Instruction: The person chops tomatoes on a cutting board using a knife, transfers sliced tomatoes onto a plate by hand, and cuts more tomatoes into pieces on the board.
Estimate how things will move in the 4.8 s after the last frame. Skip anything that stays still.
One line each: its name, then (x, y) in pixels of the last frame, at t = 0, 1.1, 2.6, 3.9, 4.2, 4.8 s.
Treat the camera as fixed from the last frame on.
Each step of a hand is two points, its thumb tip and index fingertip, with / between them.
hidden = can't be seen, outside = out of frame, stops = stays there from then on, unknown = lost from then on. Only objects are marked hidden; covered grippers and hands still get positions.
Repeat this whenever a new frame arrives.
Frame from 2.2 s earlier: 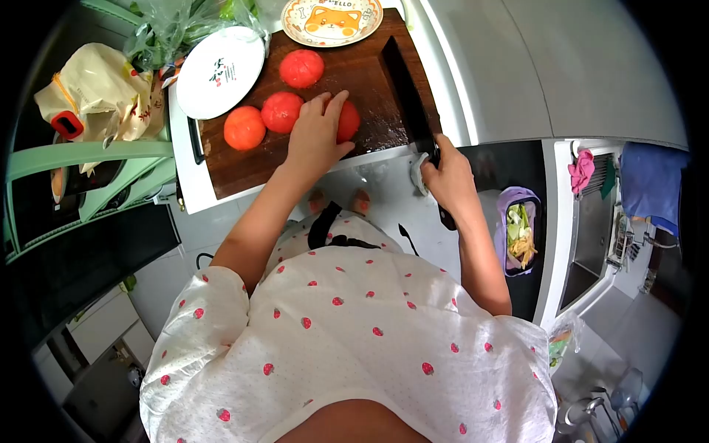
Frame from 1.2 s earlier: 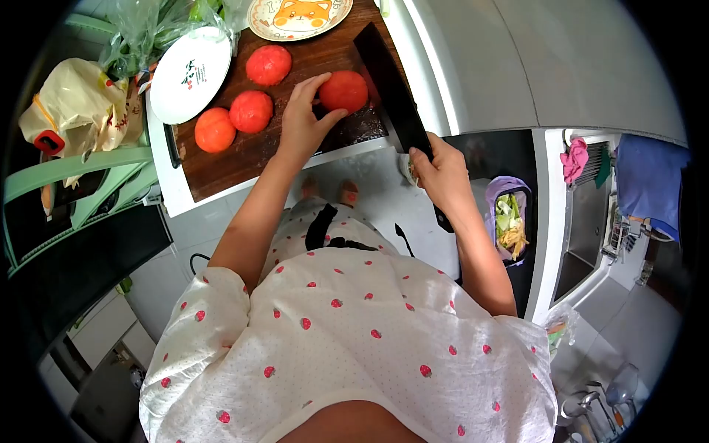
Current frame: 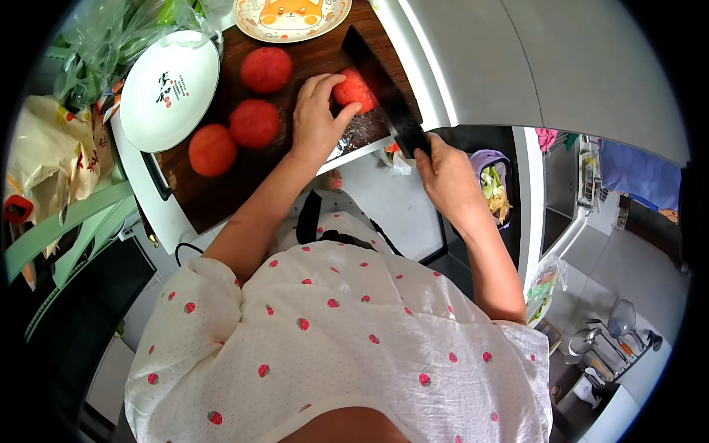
black cleaver knife: (389, 102) (389, 94) (402, 134) (385, 125) (404, 147) (402, 136)
peeled red tomato: (356, 91) (345, 101) (329, 112) (328, 89) (334, 100) (325, 103)
left hand: (355, 105)/(341, 78) (347, 119)/(341, 97) (328, 115)/(308, 97) (320, 105)/(303, 92) (333, 106)/(322, 81) (321, 114)/(310, 85)
right hand: (419, 152)/(425, 148) (414, 130)/(412, 128) (445, 172)/(444, 162) (433, 165)/(431, 159) (439, 180)/(442, 173) (443, 175)/(445, 171)

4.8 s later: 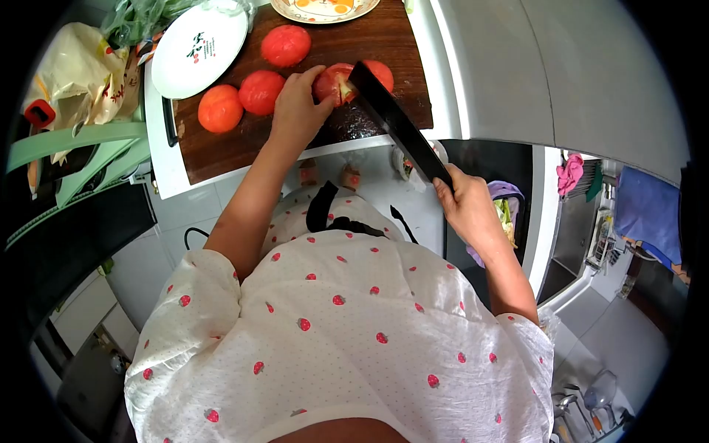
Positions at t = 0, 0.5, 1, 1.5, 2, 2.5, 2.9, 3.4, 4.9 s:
black cleaver knife: (402, 131) (401, 123) (403, 133) (405, 130) (407, 139) (392, 139) (381, 124) (388, 128) (399, 124)
left hand: (329, 95)/(323, 66) (329, 90)/(326, 67) (334, 89)/(338, 66) (331, 88)/(327, 65) (336, 96)/(318, 88) (330, 98)/(310, 95) (329, 92)/(308, 92) (330, 89)/(313, 78) (324, 84)/(307, 73)
right hand: (438, 179)/(442, 178) (440, 173)/(445, 167) (433, 177)/(437, 174) (440, 172)/(446, 168) (437, 189)/(443, 187) (430, 189)/(435, 182) (426, 176)/(430, 174) (430, 176)/(433, 175) (422, 171)/(424, 174)

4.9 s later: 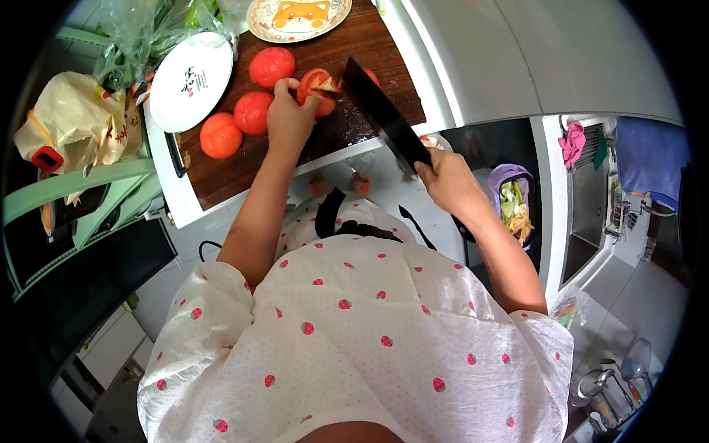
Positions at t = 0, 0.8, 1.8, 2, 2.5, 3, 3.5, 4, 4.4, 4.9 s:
black cleaver knife: (390, 123) (381, 119) (425, 113) (416, 123) (419, 121) (420, 123) (412, 123) (409, 119) (402, 118) (379, 115)
peeled red tomato: (317, 92) (322, 96) (322, 62) stops
cut tomato half: (371, 78) (371, 78) (373, 81) (359, 92) (355, 99) (357, 101) (359, 100) (356, 103) (344, 107) (335, 110)
left hand: (313, 97)/(296, 90) (319, 87)/(302, 80) (366, 100)/(354, 84) (362, 108)/(350, 89) (344, 112)/(341, 97) (350, 116)/(345, 101) (355, 119)/(349, 104) (346, 121)/(345, 109) (337, 127)/(334, 103) (331, 122)/(324, 107)
right hand: (419, 164)/(423, 166) (410, 164)/(414, 164) (443, 156)/(449, 152) (443, 170)/(449, 170) (455, 171)/(458, 167) (456, 172)/(456, 161) (449, 169)/(447, 156) (432, 161)/(436, 160) (432, 160)/(436, 157) (415, 159)/(414, 147)

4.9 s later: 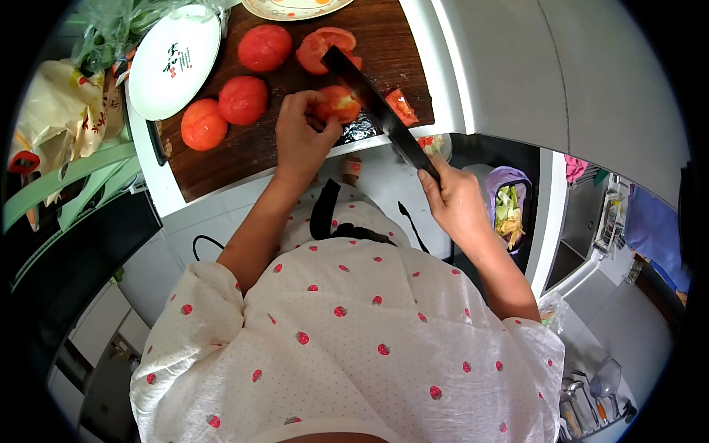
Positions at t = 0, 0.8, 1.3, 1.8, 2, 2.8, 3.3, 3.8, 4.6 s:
black cleaver knife: (387, 117) (384, 140) (372, 153) (368, 134) (375, 132) (416, 107) (425, 110) (430, 104) (471, 157)
cut tomato half: (337, 105) (327, 109) (318, 106) (310, 108) (310, 108) (297, 105) (289, 103) stops
tomato core scraps: (350, 65) (350, 65) (350, 65) (350, 65) (350, 65) (350, 65) (365, 54) (354, 57) (344, 88)
left hand: (330, 117)/(324, 99) (326, 118)/(316, 104) (323, 116)/(308, 108) (325, 111)/(314, 106) (322, 108)/(310, 105) (342, 95)/(341, 70) (361, 75)/(357, 59) (343, 45)/(352, 37) (355, 75)/(355, 70)
right hand: (422, 174)/(421, 158) (426, 193)/(425, 174) (432, 206)/(426, 178) (431, 191)/(424, 171) (429, 182)/(425, 168) (439, 172)/(440, 160) (444, 176)/(446, 165) (444, 176)/(448, 185) (470, 233)/(472, 233)

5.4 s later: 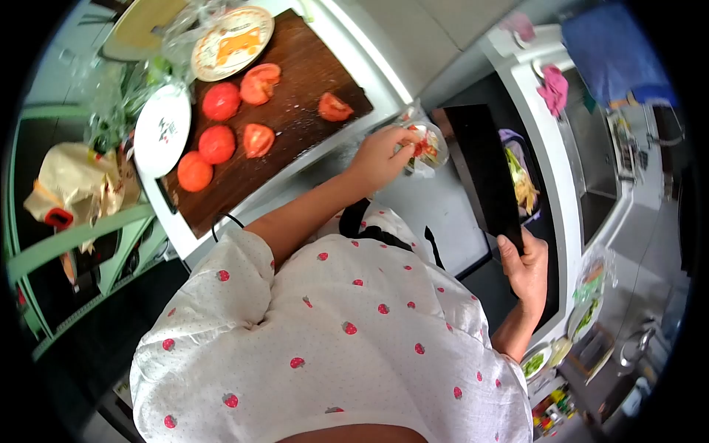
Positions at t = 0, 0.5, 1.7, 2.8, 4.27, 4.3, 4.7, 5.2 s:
black cleaver knife: (485, 177) (372, 149) (314, 115) (264, 132) (273, 124) (274, 124) (278, 124) (276, 136)
peeled red tomato: (217, 144) (217, 144) (231, 140) (222, 146) (208, 152) (206, 152) (205, 147) (206, 145)
cut tomato half: (258, 140) (264, 138) (279, 95) stops
left hand: (410, 151)/(414, 141) (274, 159)/(246, 131) (249, 150)/(227, 119) (244, 155)/(226, 145) (234, 155)/(219, 134) (231, 158)/(217, 137) (234, 147)/(217, 135) (234, 142)/(221, 138)
right hand: (498, 237)/(504, 244) (427, 176)/(424, 167) (356, 141)/(357, 136) (309, 155)/(315, 144) (310, 144)/(316, 137) (311, 144)/(317, 137) (317, 147)/(324, 141) (321, 154)/(325, 146)

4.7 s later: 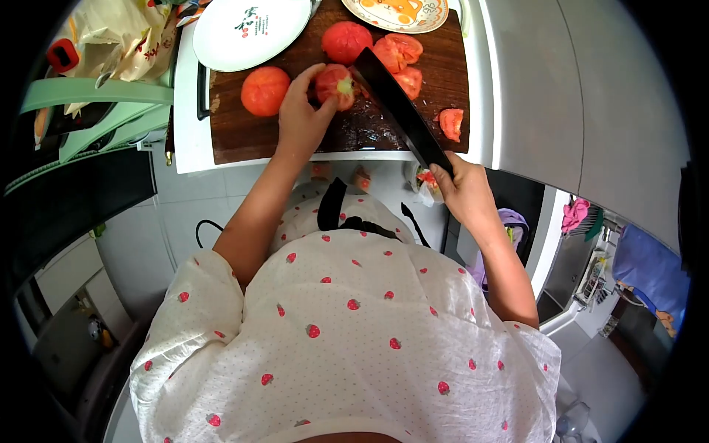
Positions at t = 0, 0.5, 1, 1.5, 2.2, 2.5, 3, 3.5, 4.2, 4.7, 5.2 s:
black cleaver knife: (405, 116) (395, 125) (394, 127) (413, 140) (405, 127) (402, 124) (404, 132) (388, 127) (391, 124) (471, 145) (528, 199)
peeled red tomato: (335, 87) (339, 86) (342, 83) (346, 85) (332, 84) (320, 74) stops
pale tomato core: hidden hidden hidden hidden (344, 97) (344, 96) (340, 100) (337, 103) (338, 108) (348, 115) (470, 190)
left hand: (337, 98)/(324, 72) (336, 92)/(321, 77) (336, 93)/(321, 75) (334, 81)/(334, 65) (331, 84)/(327, 69) (336, 103)/(331, 92) (328, 107)/(330, 99) (325, 108)/(326, 102) (334, 113)/(335, 101) (349, 118)/(352, 109) (468, 198)/(471, 188)
right hand: (432, 168)/(436, 163) (434, 177)/(436, 170) (427, 178)/(431, 175) (442, 189)/(447, 187) (437, 179)/(442, 171) (438, 175)/(445, 171) (437, 184)/(442, 179) (435, 172)/(438, 159) (420, 171)/(425, 166) (473, 206)/(475, 208) (514, 260)/(514, 263)

